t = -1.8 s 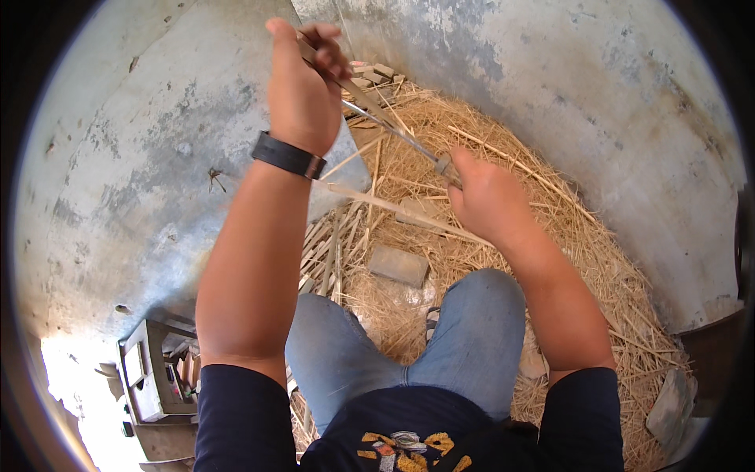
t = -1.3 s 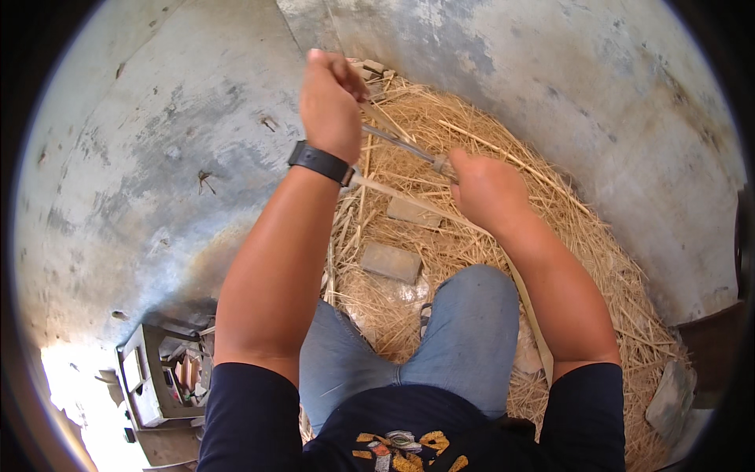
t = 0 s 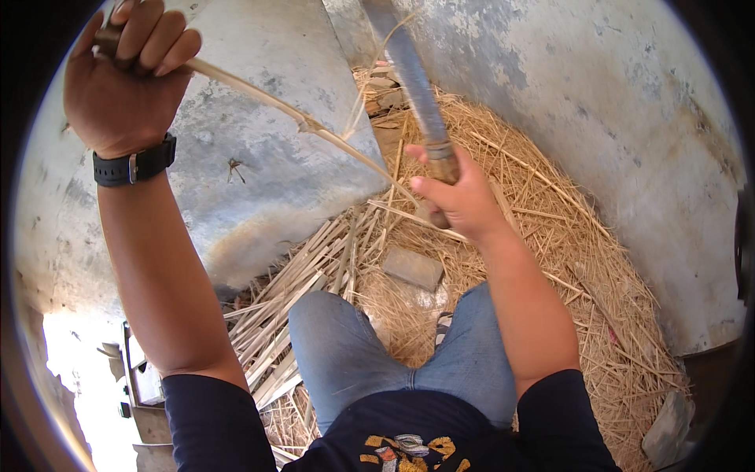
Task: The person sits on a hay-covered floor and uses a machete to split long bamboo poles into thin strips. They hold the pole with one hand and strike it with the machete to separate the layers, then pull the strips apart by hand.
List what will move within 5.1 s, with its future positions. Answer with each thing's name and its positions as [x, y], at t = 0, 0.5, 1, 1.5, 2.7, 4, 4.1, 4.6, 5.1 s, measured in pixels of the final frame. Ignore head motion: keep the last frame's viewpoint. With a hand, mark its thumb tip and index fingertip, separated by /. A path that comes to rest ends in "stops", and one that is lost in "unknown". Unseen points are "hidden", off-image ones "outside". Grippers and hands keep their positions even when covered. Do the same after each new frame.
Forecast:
machete with wooden handle: [420, 97] [390, 100] [509, 33] [509, 71] [336, 198] [327, 267] [360, 198] [325, 271] [362, 188]
long bamboo strip with node: [289, 112] [346, 116] [426, 106] [437, 97] [303, 210] [344, 216] [338, 221] [342, 226] [328, 227]
left hand: [112, 16]/[109, 42] [138, 25]/outside [369, 204]/[357, 185] [326, 206]/[319, 199] [241, 326]/[242, 339] [256, 329]/[252, 340] [256, 335]/[251, 344] [256, 331]/[252, 342] [247, 339]/[242, 352]
right hand: [415, 182]/[421, 158] [380, 158]/[394, 152] [466, 49]/[462, 47] [468, 71]/[457, 77] [390, 224]/[390, 204] [385, 247]/[386, 238] [406, 229]/[407, 217] [385, 251]/[385, 245] [405, 227]/[411, 216]

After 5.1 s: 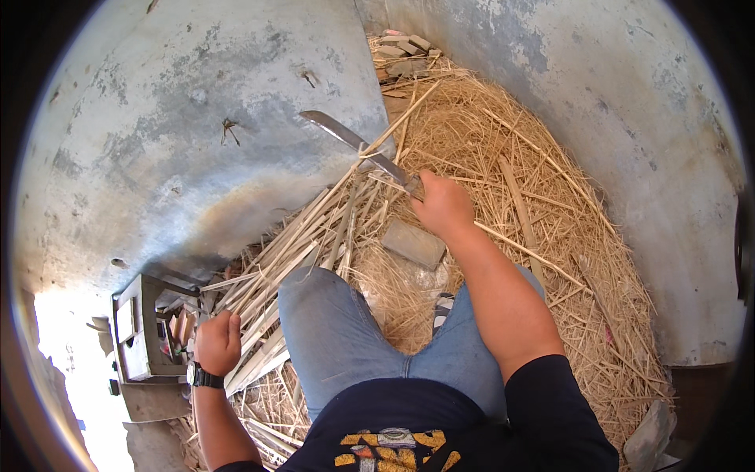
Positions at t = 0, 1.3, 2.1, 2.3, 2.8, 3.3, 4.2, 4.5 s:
machete with wooden handle: [372, 155] [315, 240] [350, 170] [355, 164] [371, 137] [364, 149] [337, 199] [448, 99]
long bamboo strip with node: [330, 195] [293, 154] [308, 173] [325, 178] [337, 188] [337, 181] [340, 182] [330, 181]
left hand: [236, 315]/[230, 330] [227, 306]/[228, 325] [226, 310]/[223, 326] [237, 317]/[232, 334] [239, 320]/[233, 335] [243, 328]/[239, 347] [234, 326]/[230, 342] [227, 332]/[223, 345]
right hand: [415, 201]/[422, 189] [388, 221]/[389, 217] [418, 194]/[421, 180] [418, 193]/[423, 181] [429, 186]/[434, 175] [425, 189]/[428, 180] [412, 193]/[417, 190] [455, 160]/[465, 160]

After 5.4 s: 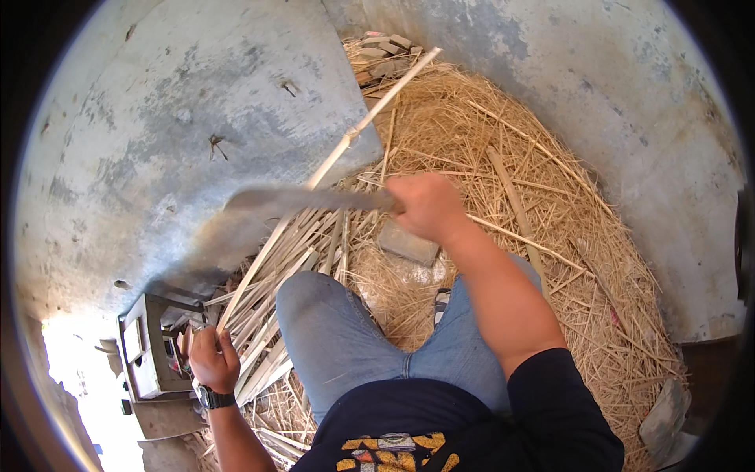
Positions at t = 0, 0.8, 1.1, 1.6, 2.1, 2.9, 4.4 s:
machete with wooden handle: [328, 199] [478, 131] [453, 126] [356, 145] [323, 193] [414, 112] [421, 118]
long bamboo strip with node: [309, 189] [255, 194] [280, 200] [290, 191] [297, 172] [294, 186] [314, 214]
left hand: [222, 331]/[218, 338] [188, 355]/[187, 365] [199, 338]/[195, 341] [199, 337]/[194, 338] [210, 336]/[208, 345] [214, 337]/[210, 341] [210, 338]/[208, 349]
right hand: [393, 204]/[393, 198] [458, 145]/[467, 149] [438, 148]/[449, 142] [405, 184]/[411, 177] [393, 200]/[395, 189] [423, 161]/[428, 152] [421, 167]/[426, 158]

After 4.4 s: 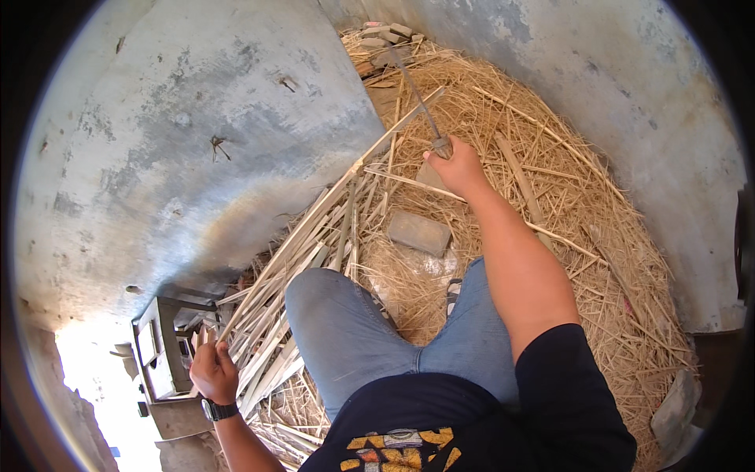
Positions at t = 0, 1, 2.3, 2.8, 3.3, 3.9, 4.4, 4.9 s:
machete with wooden handle: [422, 106] [422, 98] [358, 127] [449, 74] [443, 74] [414, 86] [364, 113] [345, 127]
long bamboo strip with node: [319, 210] [311, 205] [304, 200] [233, 141] [296, 95] [305, 77] [276, 127] [246, 166]
left hand: [219, 340]/[219, 351] [216, 344]/[216, 359] [218, 351]/[217, 368] [212, 243]/[221, 244] [297, 103]/[309, 94] [305, 80]/[312, 70] [197, 105]/[242, 109] [177, 160]/[228, 153]
right hand: [425, 157]/[430, 147] [436, 151]/[444, 144] [408, 176]/[417, 160] [437, 137]/[451, 142] [438, 148]/[450, 150] [414, 169]/[418, 154] [392, 194]/[403, 175] [382, 204]/[389, 183]

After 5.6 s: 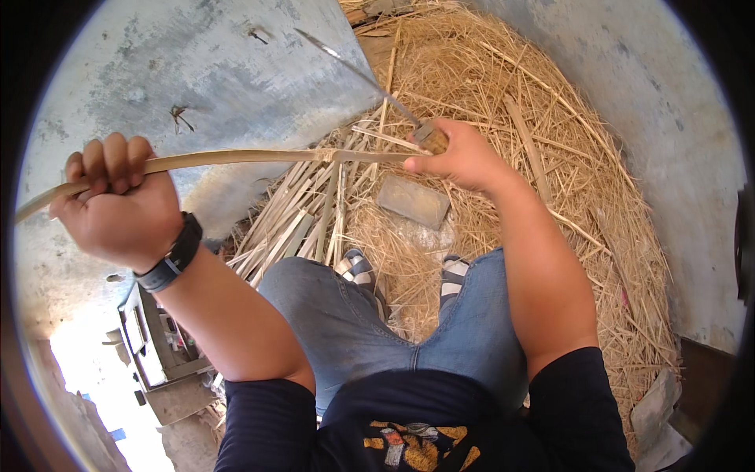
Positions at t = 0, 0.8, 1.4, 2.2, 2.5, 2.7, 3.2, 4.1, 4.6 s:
machete with wooden handle: [377, 88] [379, 193] [409, 83] [477, 63] [485, 54] [486, 53] [346, 95] [413, 72] [334, 111]
long bamboo strip with node: [201, 159] [230, 140] [239, 169] [321, 115] [320, 101] [352, 127] [297, 174] [295, 195] [269, 187]
left hand: [57, 199]/[90, 168] [206, 151]/[253, 141] [146, 210]/[163, 202] [195, 158]/[188, 167] [256, 147]/[230, 103] [242, 182]/[226, 170] [240, 279]/[230, 293] [230, 299]/[227, 316] [223, 304]/[222, 321]
right hand: [411, 167]/[422, 138] [383, 242]/[397, 231] [390, 155]/[399, 144] [444, 110]/[447, 99] [451, 99]/[453, 91] [459, 108]/[456, 96] [415, 168]/[420, 143] [435, 137]/[446, 130] [406, 165]/[409, 155]

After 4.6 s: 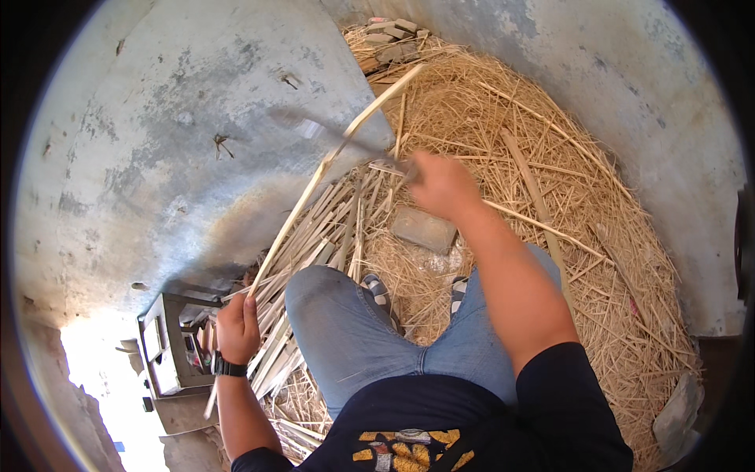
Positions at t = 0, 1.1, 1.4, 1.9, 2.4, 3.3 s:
machete with wooden handle: [354, 143] [454, 96] [478, 95] [487, 92] [494, 86] [317, 214]
long bamboo strip with node: [301, 203] [327, 221] [334, 223] [339, 225] [347, 222] [309, 204]
left hand: [253, 297]/[249, 314] [253, 300]/[246, 314] [259, 299]/[249, 311] [272, 301]/[260, 316] [282, 299]/[271, 318] [253, 286]/[247, 299]
right hand: [410, 185]/[413, 177] [418, 146]/[430, 153] [425, 145]/[442, 144] [425, 142]/[446, 139] [439, 137]/[456, 134] [395, 216]/[395, 200]

